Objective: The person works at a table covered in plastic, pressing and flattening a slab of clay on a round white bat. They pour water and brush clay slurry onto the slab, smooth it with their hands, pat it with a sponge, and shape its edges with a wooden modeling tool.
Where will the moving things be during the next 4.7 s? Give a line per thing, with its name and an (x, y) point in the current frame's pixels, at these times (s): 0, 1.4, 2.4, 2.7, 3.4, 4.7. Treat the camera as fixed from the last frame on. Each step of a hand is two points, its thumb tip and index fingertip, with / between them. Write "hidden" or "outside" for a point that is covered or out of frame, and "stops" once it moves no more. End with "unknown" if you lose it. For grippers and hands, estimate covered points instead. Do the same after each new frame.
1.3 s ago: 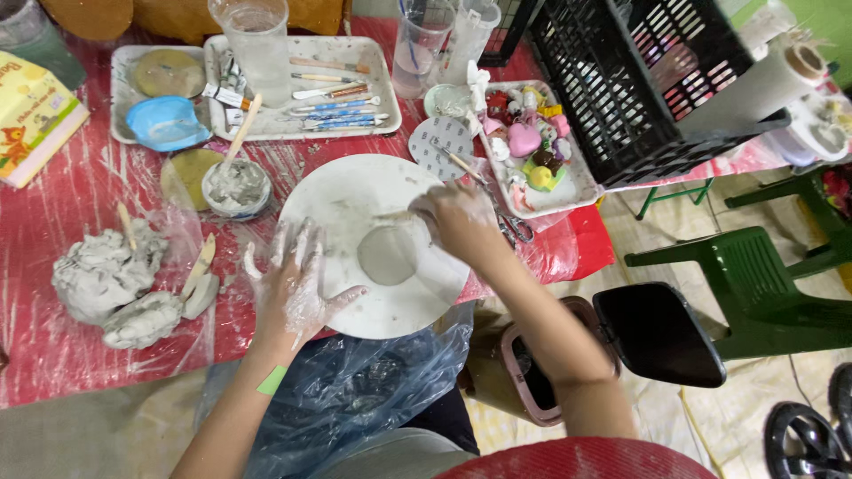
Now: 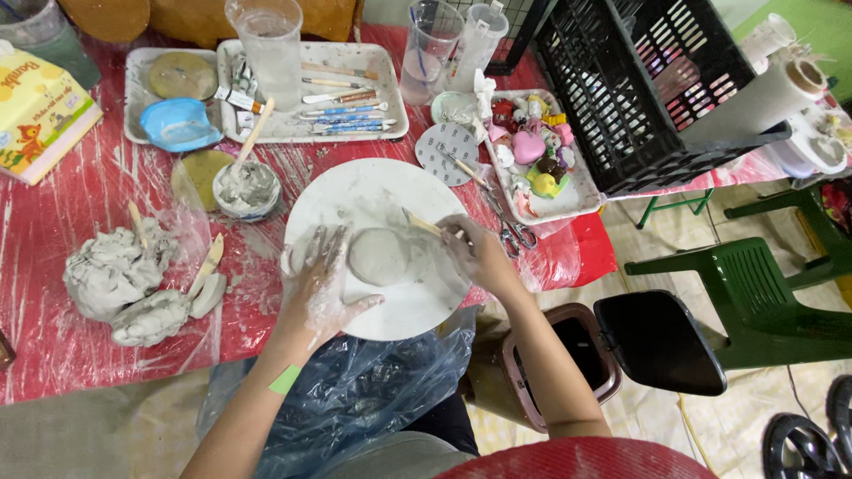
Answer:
wooden modeling knife: (434, 230) (422, 284) (424, 307) (407, 294) (409, 302) (435, 251)
left hand: (381, 301)/(345, 227) (133, 264)/(64, 222) (142, 284)/(106, 261) (341, 284)/(337, 240) (365, 302)/(348, 253) (356, 288)/(345, 235)
right hand: (449, 238)/(445, 230) (435, 296)/(431, 283) (440, 322)/(433, 309) (425, 305)/(420, 296) (432, 311)/(416, 297) (432, 258)/(426, 248)

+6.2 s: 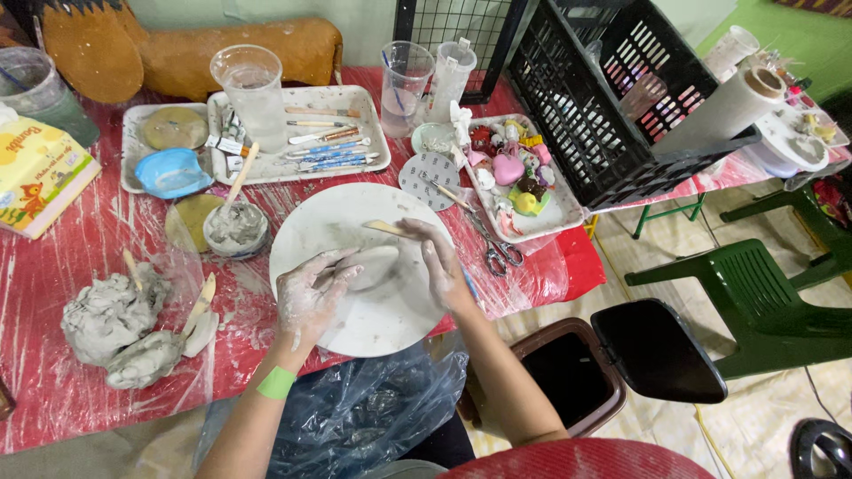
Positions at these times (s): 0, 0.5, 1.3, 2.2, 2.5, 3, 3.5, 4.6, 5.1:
smooth gray clay disc: (369, 267) (366, 273) (390, 176) (380, 189) (374, 196) (360, 194) stops
small rough gray clay lump: (144, 361) (144, 361) (144, 361) (161, 359) (165, 358) (119, 380) (395, 281) (387, 302) (371, 313)
left hand: (357, 272)/(354, 249) (376, 288)/(358, 241) (326, 257)/(314, 226) (184, 331)/(175, 309) (191, 378)/(123, 356) (182, 375)/(102, 355) (411, 322)/(373, 259) (369, 319)/(354, 266) (318, 268)/(355, 230)
right hand: (420, 242)/(406, 223) (391, 258)/(377, 245) (404, 154)/(390, 154) (403, 176)/(393, 175) (394, 175)/(386, 169) (410, 266)/(403, 241) (430, 249)/(406, 262) (377, 327)/(380, 277) (380, 313)/(369, 289)

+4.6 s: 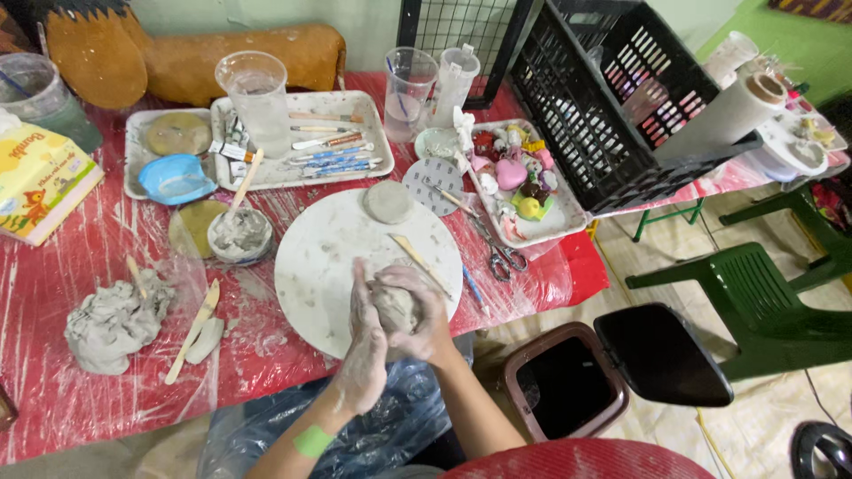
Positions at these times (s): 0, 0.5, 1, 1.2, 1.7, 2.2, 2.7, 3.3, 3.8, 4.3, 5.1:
small rough gray clay lump: (393, 309) (376, 319) (387, 327) (395, 347) (392, 318) (386, 331) (358, 306) (377, 293) (372, 311) (390, 309) (344, 288)
left hand: (374, 325)/(358, 271) (322, 274)/(358, 236) (364, 300)/(402, 294) (372, 310)/(404, 306) (323, 311)/(328, 248) (339, 290)/(398, 281) (326, 311)/(357, 279) (360, 301)/(363, 244) (366, 285)/(374, 290) (361, 301)/(385, 247) (322, 271)/(356, 283)
right hand: (382, 333)/(384, 282) (384, 319)/(372, 294) (390, 305)/(355, 273) (375, 317)/(336, 281) (405, 276)/(380, 276) (424, 330)/(367, 314) (434, 278)/(374, 252) (394, 271)/(371, 290) (445, 308)/(431, 235) (430, 269)/(399, 292) (410, 284)/(380, 257)

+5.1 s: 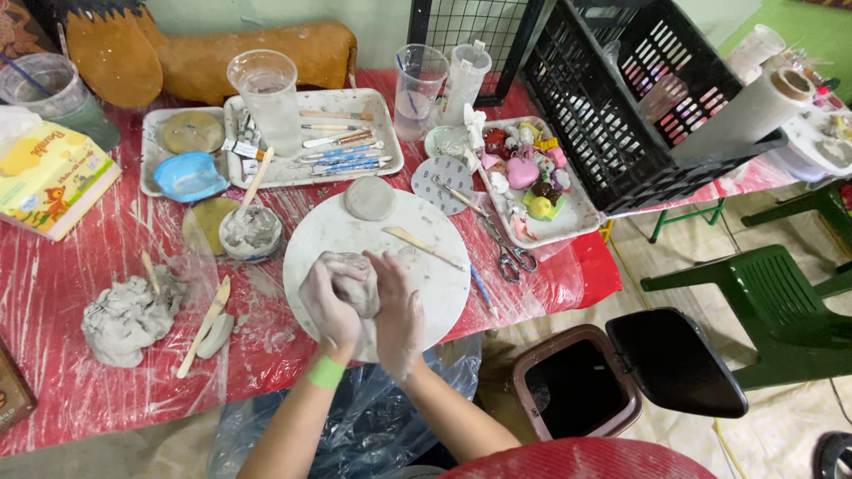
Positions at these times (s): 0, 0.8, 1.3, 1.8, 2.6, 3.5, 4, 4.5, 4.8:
small rough gray clay lump: (353, 286) (386, 347) (405, 333) (408, 317) (404, 311) (400, 322) (387, 320) (378, 335) (378, 330)
left hand: (331, 268)/(365, 280) (413, 296)/(407, 245) (376, 276)/(404, 247) (413, 349)/(413, 303) (426, 309)/(415, 279) (391, 298)/(410, 290) (358, 284)/(387, 278) (365, 302)/(377, 252) (382, 300)/(373, 262)
right hand: (418, 283)/(389, 256) (400, 366)/(409, 274) (406, 337)/(423, 300) (435, 276)/(382, 278) (462, 265)/(445, 234) (394, 316)/(364, 306) (436, 247)/(402, 245) (396, 315)/(368, 298) (382, 312)/(387, 266)

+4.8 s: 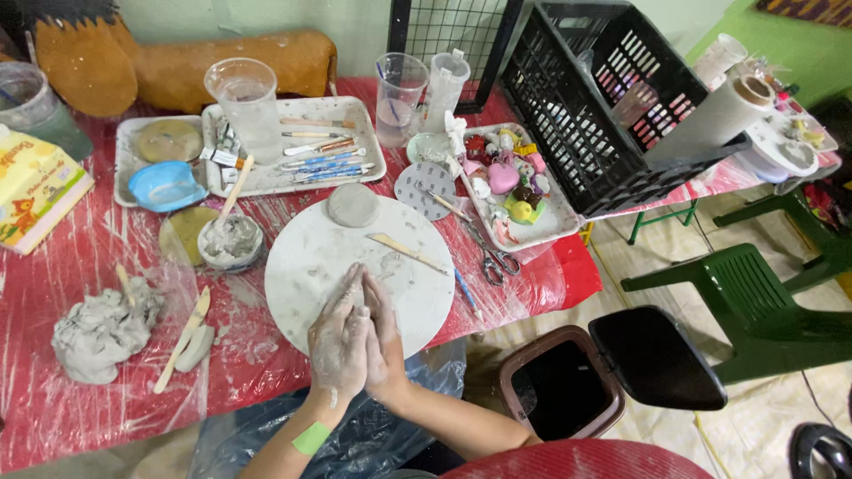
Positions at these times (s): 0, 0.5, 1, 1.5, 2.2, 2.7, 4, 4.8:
wooden modeling knife: (407, 253) (407, 253) (410, 254) (235, 313) (239, 344) stops
small rough gray clay lump: (363, 337) (362, 299) (392, 288) stops
clear plastic bottle with label: (443, 90) (443, 90) (476, 89) (416, 266) (418, 276) (424, 302) (433, 297) (417, 231)
left hand: (366, 307)/(357, 269) (395, 323)/(390, 279) (399, 279)/(403, 257) (231, 339)/(222, 338) (394, 306)/(369, 250) (357, 316)/(330, 279) (368, 335)/(341, 279) (377, 332)/(338, 278)
right hand: (367, 318)/(372, 272) (448, 145)/(467, 110) (501, 106)/(513, 85) (461, 282)/(465, 252) (406, 259)/(420, 225) (406, 285)/(410, 260) (414, 281)/(411, 253) (384, 193)/(396, 213)

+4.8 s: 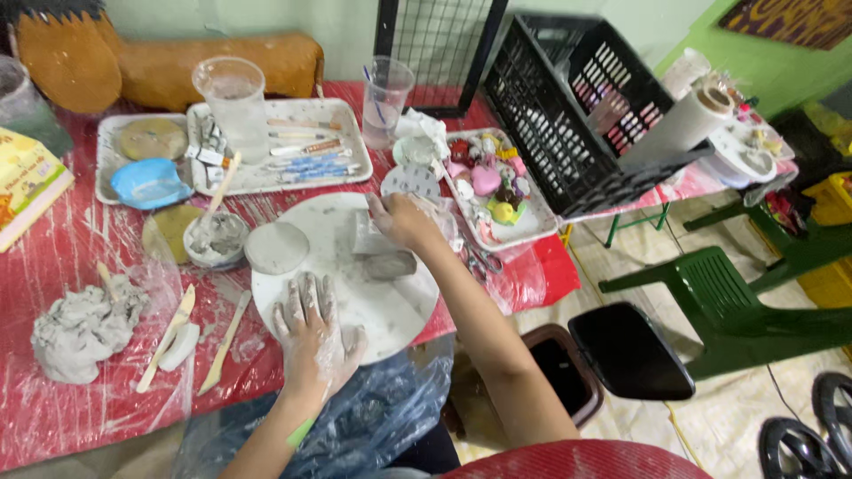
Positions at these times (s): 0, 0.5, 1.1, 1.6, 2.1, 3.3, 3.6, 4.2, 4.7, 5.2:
small rough gray clay lump: (390, 265) (401, 270) (373, 271) (382, 267) stops
clear plastic bottle with label: (403, 230) (416, 232) (447, 214) (417, 249) (399, 234) (394, 216) (398, 263) (384, 271) (391, 230) (395, 220)
left hand: (363, 330)/(324, 277) (422, 297)/(386, 242) (390, 284)/(365, 264) (340, 302)/(331, 283) (374, 329)/(363, 311) (368, 318)/(362, 311) (353, 321)/(350, 312) (349, 338)/(346, 313) (349, 330)/(351, 310) (339, 324)/(347, 308)
right hand: (370, 194)/(381, 214) (455, 206)/(424, 209) (427, 212)/(445, 189) (387, 265)/(410, 219) (367, 209)/(374, 206) (367, 175)/(362, 177) (366, 252)/(366, 228) (336, 258)/(353, 227) (356, 208)/(362, 197) (359, 196)/(368, 204)

